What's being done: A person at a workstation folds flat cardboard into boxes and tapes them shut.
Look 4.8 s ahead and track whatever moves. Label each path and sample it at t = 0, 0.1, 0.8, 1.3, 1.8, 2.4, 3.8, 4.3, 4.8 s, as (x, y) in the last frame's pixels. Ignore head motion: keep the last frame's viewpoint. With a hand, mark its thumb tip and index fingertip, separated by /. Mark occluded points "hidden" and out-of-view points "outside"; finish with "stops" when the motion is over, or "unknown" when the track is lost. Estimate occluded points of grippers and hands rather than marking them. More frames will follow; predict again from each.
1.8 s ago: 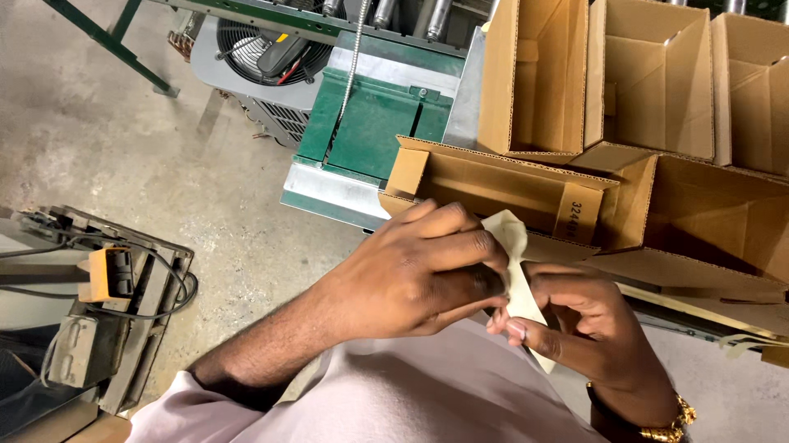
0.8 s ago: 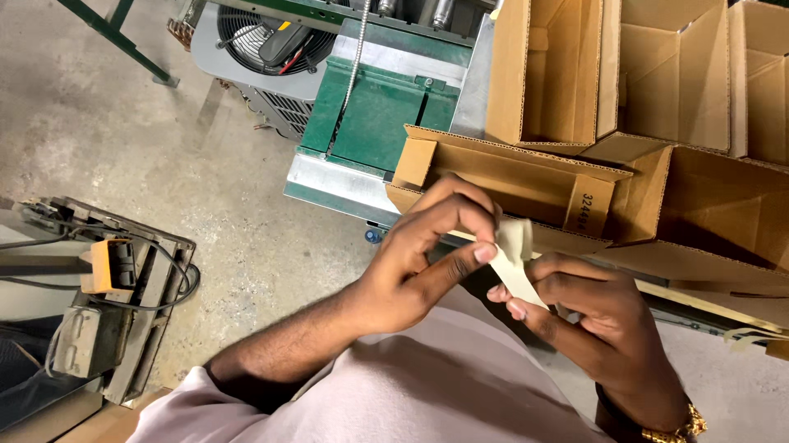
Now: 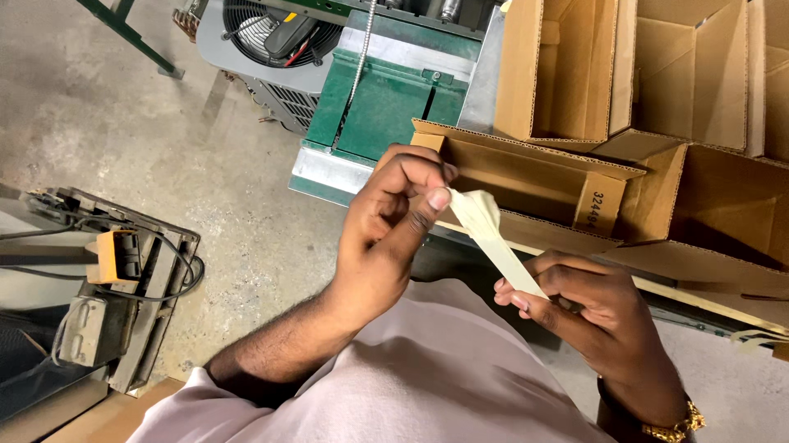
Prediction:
narrow cardboard box: (520, 187) (520, 187) (520, 187) (520, 187) (520, 187) (520, 187) (507, 179) (504, 188) (510, 193)
masking tape strip: (493, 242) (488, 240) (474, 231) (530, 285) (533, 328) (523, 309) (482, 248) (503, 233) (587, 235)
left hand: (444, 193)/(445, 201) (426, 176)/(427, 184) (370, 147)/(375, 147) (492, 282)/(506, 271) (517, 303)/(525, 295) (488, 291)/(495, 270) (446, 230)/(450, 251) (488, 226)/(490, 232) (514, 214)/(497, 210)
right hand: (521, 299)/(501, 293) (522, 303)/(504, 297) (542, 324)/(540, 328) (535, 338)/(514, 335) (541, 367)/(512, 359) (551, 368)/(528, 364) (529, 209)/(563, 158) (526, 187)/(552, 191) (562, 184)/(562, 222)

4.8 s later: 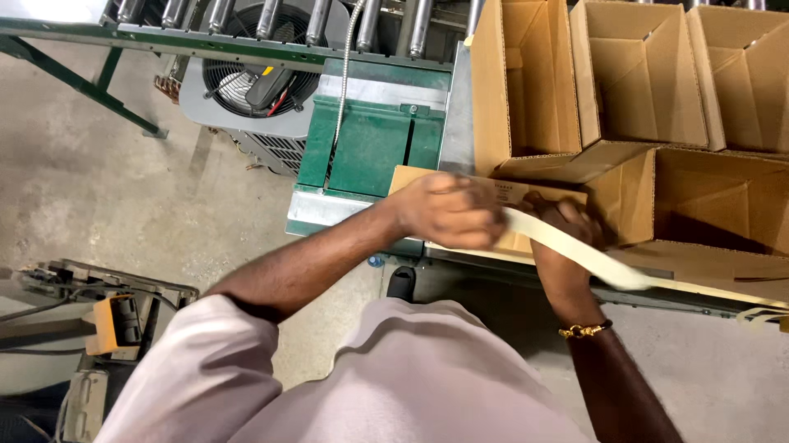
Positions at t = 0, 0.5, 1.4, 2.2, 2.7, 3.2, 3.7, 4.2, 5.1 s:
masking tape strip: (570, 249) (472, 205) (489, 194) (511, 215) (507, 216) (511, 211) (511, 214) (505, 208) (524, 202)
left hand: (499, 238)/(483, 235) (454, 193)/(452, 194) (451, 186)/(453, 183) (452, 198)/(448, 199) (449, 199)/(437, 205) (458, 204)/(445, 199) (462, 211)/(453, 198) (457, 200)/(458, 191) (495, 197)/(494, 192)
right hand: (541, 200)/(546, 236) (525, 202)/(531, 202) (514, 193)/(503, 212) (582, 219)/(584, 220) (579, 220)/(585, 223) (582, 217)/(594, 222) (580, 219)/(589, 222) (552, 209)/(556, 206) (506, 226)/(557, 186)

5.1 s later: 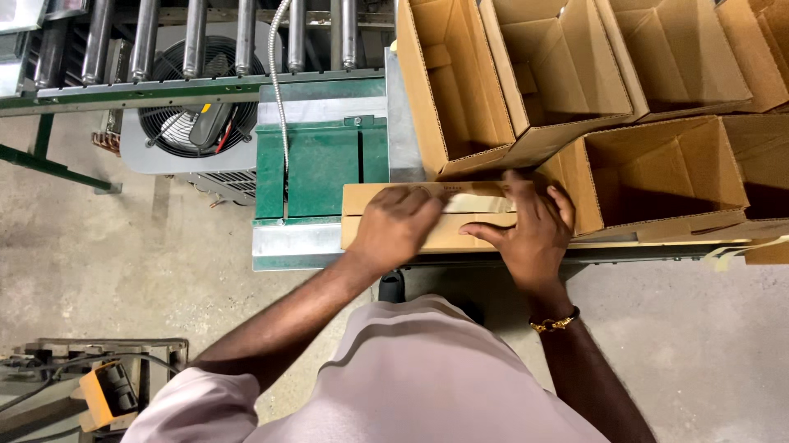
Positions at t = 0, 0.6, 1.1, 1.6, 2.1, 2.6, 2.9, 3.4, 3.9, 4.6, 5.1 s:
narrow cardboard box: (438, 218) (437, 218) (436, 220) (436, 222) (440, 220) (428, 220) (424, 221) stops
masking tape strip: (471, 203) (504, 200) (541, 207) (513, 213) (507, 205) (482, 206) (476, 201) (471, 205) (467, 208) (456, 206) (442, 210)
left hand: (440, 205)/(439, 200) (475, 181)/(477, 188) (482, 191)/(482, 195) (478, 195)/(474, 203) (466, 192)/(463, 207) (437, 189)/(439, 193) (434, 196)/(434, 196) (425, 196)/(422, 202) (429, 206)/(421, 216) (426, 205)/(418, 213) (420, 212)/(414, 208)
right hand: (460, 228)/(499, 180) (458, 234)/(531, 174) (557, 230)/(530, 224) (552, 234)/(538, 240) (544, 222)/(553, 219) (542, 207)/(550, 202) (536, 199)/(554, 198) (539, 204)/(545, 207) (529, 203)/(541, 211) (474, 237)/(495, 205) (434, 228)/(478, 176)

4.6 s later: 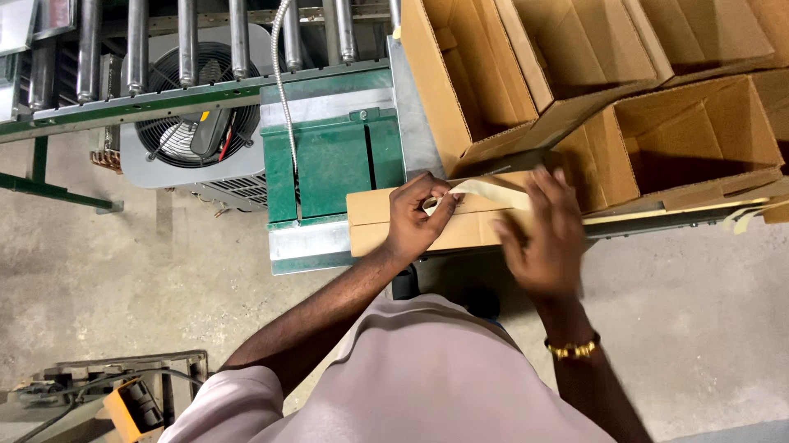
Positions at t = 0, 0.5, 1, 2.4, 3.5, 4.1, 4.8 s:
narrow cardboard box: (449, 215) (448, 209) (445, 207) (442, 209) (429, 203) (407, 210) (409, 206)
masking tape strip: (487, 191) (473, 196) (450, 197) (441, 204) (431, 196) (467, 211) (479, 210)
masking tape strip: hidden hidden hidden hidden hidden outside (767, 215)
left hand: (455, 192)/(449, 201) (452, 199)/(446, 196) (411, 201)/(407, 202) (369, 232)/(380, 221) (415, 250)/(373, 197) (482, 253)/(470, 193) (476, 247)/(466, 192)
right hand: (508, 220)/(529, 185) (465, 215)/(505, 158) (467, 216)/(494, 155) (493, 197)/(500, 157) (477, 189)/(507, 150) (539, 240)/(542, 205) (767, 203)/(775, 195)

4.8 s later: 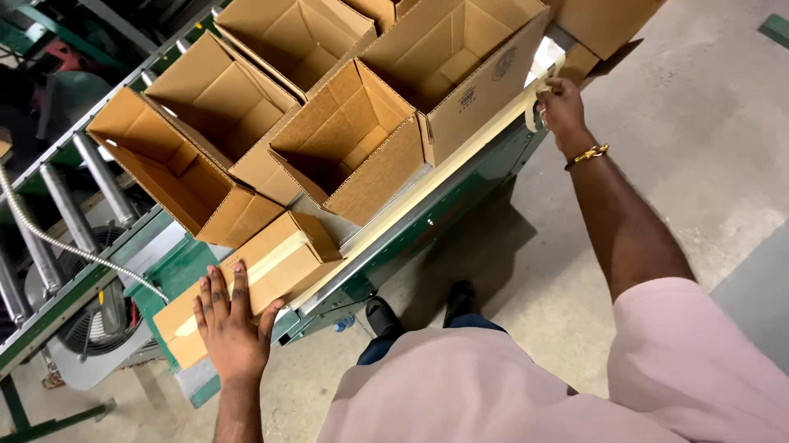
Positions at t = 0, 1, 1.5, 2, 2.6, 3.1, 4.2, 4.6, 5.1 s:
narrow cardboard box: (250, 287) (256, 277) (283, 260) (283, 260) (283, 260) (258, 263) (262, 270) (247, 273) (242, 279)
masking tape strip: (261, 271) (239, 277) hidden hidden hidden hidden hidden hidden hidden
masking tape strip: (536, 105) (334, 372) (166, 317) (129, 344) (167, 326) (142, 326) (158, 317) (147, 318) (148, 316)
left hand: (280, 302)/(238, 265) (275, 299)/(223, 265) (167, 305)/(176, 288) (151, 330)/(159, 342) (189, 327)/(196, 336) (179, 320)/(169, 318) (271, 321)/(208, 277) (224, 338)/(156, 307) (233, 335)/(184, 276)
right hand: (539, 91)/(541, 81) (368, 325)/(366, 324) (230, 280)/(226, 274) (222, 304)/(197, 274) (230, 284)/(229, 271) (224, 284)/(225, 266) (248, 270)/(252, 249) (241, 268)/(241, 253) (268, 304)/(208, 269)

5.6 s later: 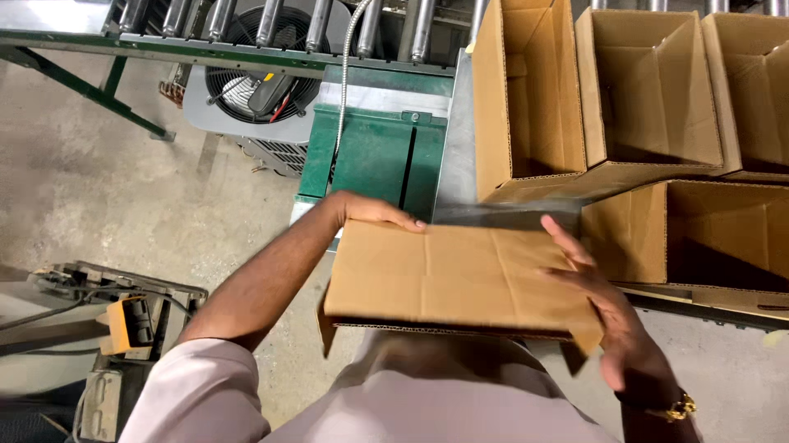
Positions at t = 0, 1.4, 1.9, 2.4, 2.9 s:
narrow cardboard box: (456, 281) (511, 232) (524, 227) (525, 214) (551, 304)
left hand: (423, 228)/(421, 255) (444, 267)/(430, 184) (451, 265)/(470, 173) (454, 256)/(474, 168) (498, 385)/(457, 289)
right hand: (613, 374)/(547, 272) (561, 238)/(570, 213) (510, 269)/(549, 192) (512, 258)/(548, 200) outside

